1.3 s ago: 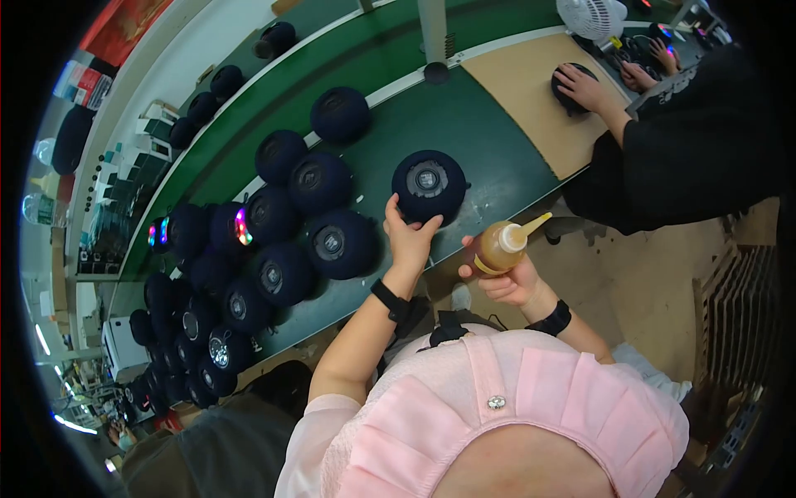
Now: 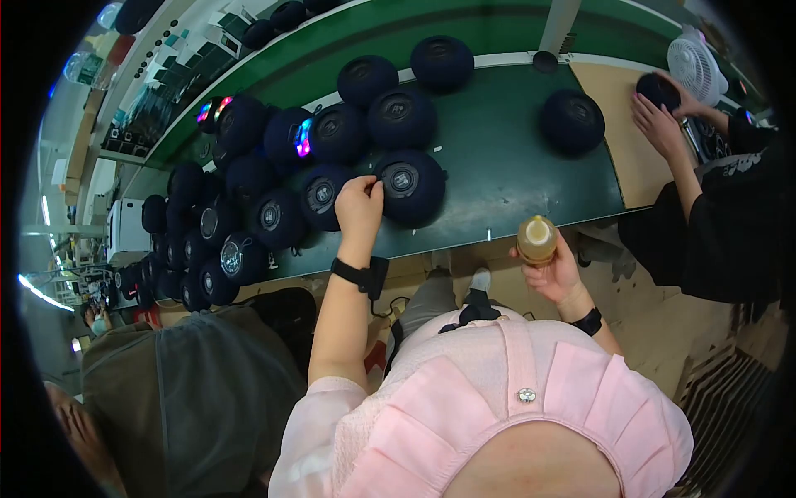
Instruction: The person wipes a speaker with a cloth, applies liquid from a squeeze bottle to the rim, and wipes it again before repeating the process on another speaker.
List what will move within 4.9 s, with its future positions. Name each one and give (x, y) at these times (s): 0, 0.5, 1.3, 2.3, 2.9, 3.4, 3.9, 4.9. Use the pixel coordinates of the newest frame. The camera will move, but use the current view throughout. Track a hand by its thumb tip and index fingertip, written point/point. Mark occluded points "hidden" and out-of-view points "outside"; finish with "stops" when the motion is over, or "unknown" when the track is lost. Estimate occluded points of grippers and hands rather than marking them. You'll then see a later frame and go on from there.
squeeze bottle of amber liquid: (537, 242) (514, 197) (472, 163) (490, 172) (482, 187) (578, 226) (544, 228) (514, 166)
round navy fabric speaker: (409, 187) (408, 185) (417, 182) (423, 175) (427, 174) (427, 167) (431, 178) (431, 187)
left hand: (382, 186)/(369, 174) (375, 179)/(372, 163) (381, 178)/(367, 170) (389, 161)/(377, 152) (416, 185)/(391, 184) (516, 244)/(530, 206) (428, 181)/(392, 165) (392, 172)/(382, 161)
right hand: (554, 227)/(522, 231) (534, 190)/(531, 178) (477, 170)/(500, 134) (494, 173)/(517, 151) (498, 177)/(467, 189) (574, 217)/(545, 210) (559, 217)/(529, 217) (526, 161)/(538, 146)

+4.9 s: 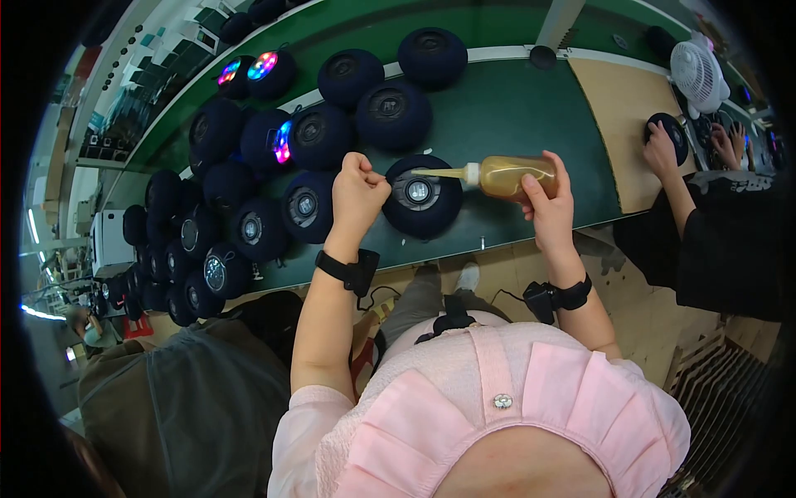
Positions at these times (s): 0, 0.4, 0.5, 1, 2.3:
squeeze bottle of amber liquid: (514, 178) (485, 172) (480, 173) (475, 188) (558, 139)
left hand: (380, 182)/(368, 171) (380, 183)/(367, 171) (380, 182)/(367, 170) (381, 181)/(367, 168) (374, 199)/(364, 188)
right hand: (528, 174)/(539, 155) (490, 178)/(518, 142) (484, 181)/(512, 141) (477, 201)/(506, 160) (559, 136)/(515, 133)

